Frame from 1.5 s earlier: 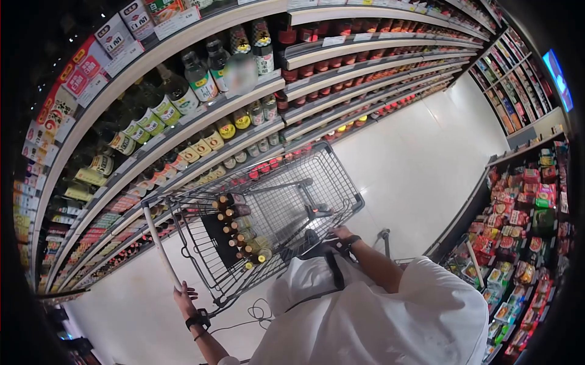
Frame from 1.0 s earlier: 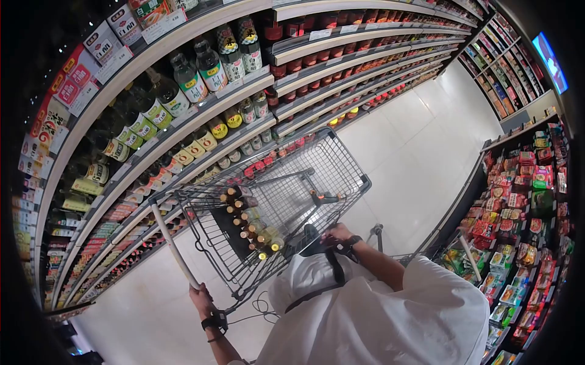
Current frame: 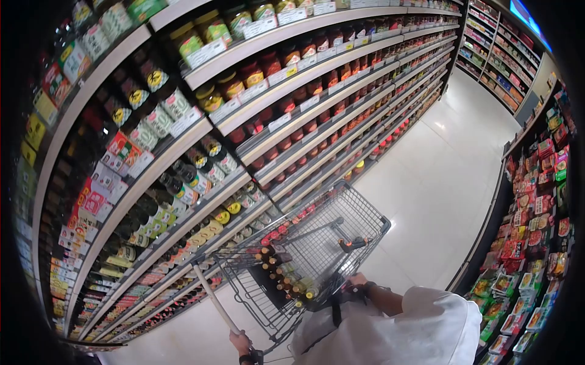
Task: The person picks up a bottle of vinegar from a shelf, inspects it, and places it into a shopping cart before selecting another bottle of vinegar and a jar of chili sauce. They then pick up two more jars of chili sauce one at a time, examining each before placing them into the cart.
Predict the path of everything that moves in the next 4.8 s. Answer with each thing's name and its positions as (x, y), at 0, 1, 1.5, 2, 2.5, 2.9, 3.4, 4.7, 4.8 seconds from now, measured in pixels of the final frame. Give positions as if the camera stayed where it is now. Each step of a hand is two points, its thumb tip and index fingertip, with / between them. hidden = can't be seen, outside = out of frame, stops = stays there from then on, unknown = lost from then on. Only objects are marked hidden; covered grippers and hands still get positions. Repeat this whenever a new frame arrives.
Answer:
metal shopping cart: (300, 255) (309, 258) (322, 251) (335, 233) (350, 220) (361, 210) (371, 199) (373, 189) (371, 187)
left hand: (243, 331)/(239, 329) (258, 316)/(257, 316) (263, 314)/(259, 314) (273, 309)/(264, 309) (299, 297)/(294, 296) (320, 281)/(317, 284) (359, 301)/(356, 301) (329, 255)/(320, 248) (324, 249)/(314, 235)
right hand: (345, 276)/(345, 284) (329, 282)/(330, 283) (351, 269)/(352, 269) (369, 257)/(371, 257) (365, 267)/(364, 271) (367, 266)/(363, 268) (375, 256)/(372, 256) (377, 244)/(378, 246) (381, 239)/(382, 239)

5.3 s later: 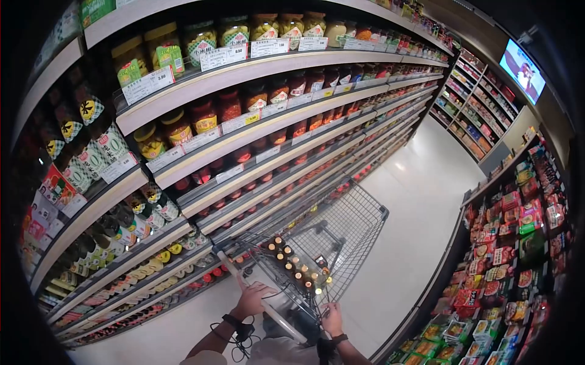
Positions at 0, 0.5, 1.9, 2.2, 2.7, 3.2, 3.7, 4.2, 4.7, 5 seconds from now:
metal shopping cart: (315, 251) (319, 251) (356, 238) (358, 235) stops
left hand: (267, 305)/(276, 295) (274, 307)/(279, 305) (318, 276)/(318, 277) (324, 269)/(322, 271) (333, 263)/(331, 265) (338, 240)/(337, 239) (189, 134)/(183, 117) (178, 123)/(155, 139) (174, 124)/(162, 121) (170, 124)/(151, 139)
right hand: (324, 317)/(323, 309) (338, 314)/(334, 309) (369, 288)/(364, 284) (373, 284)/(367, 281) (374, 275)/(370, 274) stops

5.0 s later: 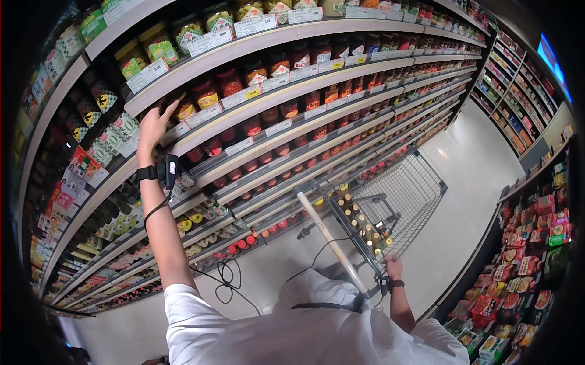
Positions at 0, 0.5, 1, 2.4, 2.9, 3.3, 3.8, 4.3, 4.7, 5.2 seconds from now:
yellow-lidded chili sauce jar: (183, 108) (178, 106) (179, 121) (379, 256) (373, 254) (373, 255) (377, 257) (382, 254) (383, 251) (384, 249)
left hand: (175, 104)/(162, 118) (187, 104)/(171, 100) (191, 125)/(180, 114) (371, 277)/(384, 230) (366, 274)/(378, 229) (366, 275)/(377, 230) (368, 278)/(380, 232) (368, 279)/(378, 224) (366, 269)/(375, 236) (378, 271)/(380, 220)
right hand: (388, 259)/(385, 260) (388, 260)/(385, 260) (388, 260)/(384, 258) (370, 270)/(396, 234) (361, 271)/(388, 232) (363, 270)/(389, 232) (364, 272)/(390, 237) (366, 269)/(396, 234) (366, 267)/(400, 233) (373, 265)/(398, 232)

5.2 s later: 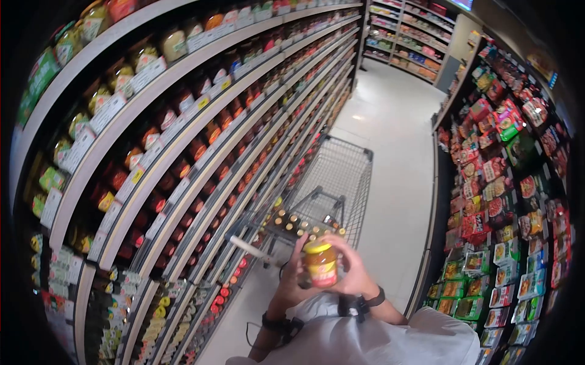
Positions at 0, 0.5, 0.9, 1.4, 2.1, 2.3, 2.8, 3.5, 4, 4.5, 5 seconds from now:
metal shopping cart: (318, 201) (318, 201) (318, 201) (315, 206) (313, 199) (312, 199) (307, 201) (319, 211) stops
yellow-lidded chili sauce jar: (321, 264) (317, 260) (321, 259) (343, 203) (297, 204) (295, 208) stops
left hand: (328, 284)/(301, 240) (326, 280)/(301, 242) (320, 274)/(317, 243) (305, 260)/(303, 260) (306, 255)/(304, 255) (307, 257)/(305, 257) (304, 249)/(302, 253) (124, 195)/(115, 185) (101, 188)/(97, 189) (112, 177)/(107, 168) (101, 188)/(110, 166)
right hand: (321, 281)/(325, 242) (313, 279)/(313, 239) (310, 267)/(316, 241) (341, 210)/(347, 193) (299, 208)/(292, 199) (294, 207)/(290, 203) (313, 205)/(310, 201) (350, 255)/(347, 252) stops

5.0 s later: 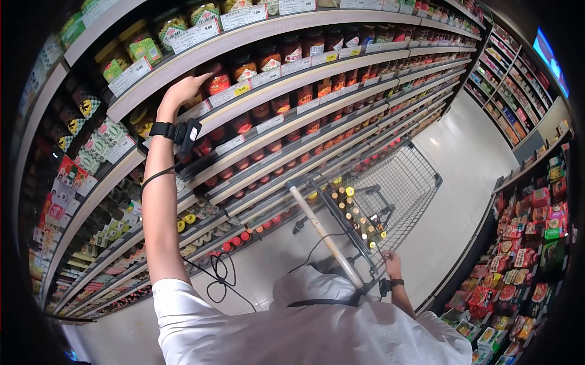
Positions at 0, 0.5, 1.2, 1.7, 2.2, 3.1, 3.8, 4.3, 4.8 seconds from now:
red-lidded chili sauce jar: (217, 82) (214, 79) (220, 81) (299, 196) (375, 247) (381, 249) stops
left hand: (193, 86)/(213, 70) (222, 83)/(206, 75) (219, 95)/(228, 75) (300, 189)/(296, 159) (382, 242)/(380, 218) (364, 273)/(370, 264) (367, 279)/(381, 244) (363, 283)/(379, 273) (362, 279)/(375, 269)
right hand: (385, 257)/(383, 254) (386, 257)/(383, 254) (386, 256)/(383, 254) (393, 237)/(402, 217) (363, 263)/(390, 225) (368, 268)/(401, 227) (371, 272)/(396, 233) stops

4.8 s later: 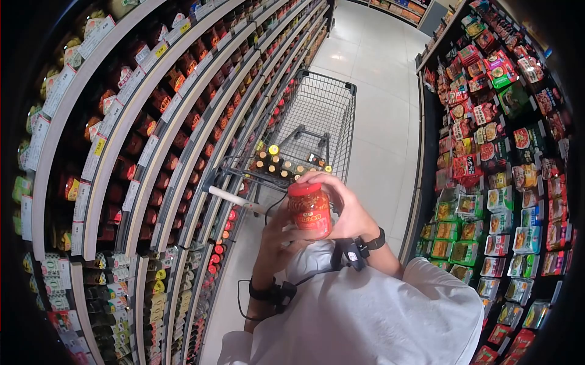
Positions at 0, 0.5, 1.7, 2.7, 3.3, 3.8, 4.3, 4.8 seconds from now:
red-lidded chili sauce jar: (310, 211) (313, 210) (320, 212) (314, 207) (312, 220) (317, 220) (304, 209) (307, 159)
left hand: (313, 244)/(316, 229) (320, 239)/(279, 190) (324, 221)/(296, 213) (321, 215)/(298, 214) (314, 206)/(289, 211) (322, 203)/(292, 205) (293, 218)/(315, 187) (306, 191)/(294, 176)
right hand: (311, 242)/(308, 182) (316, 243)/(308, 178) (319, 237)/(320, 182) (327, 222)/(305, 182) (310, 239)/(304, 199) (313, 240)/(310, 198) (335, 179)/(323, 167) (298, 153)/(310, 144)

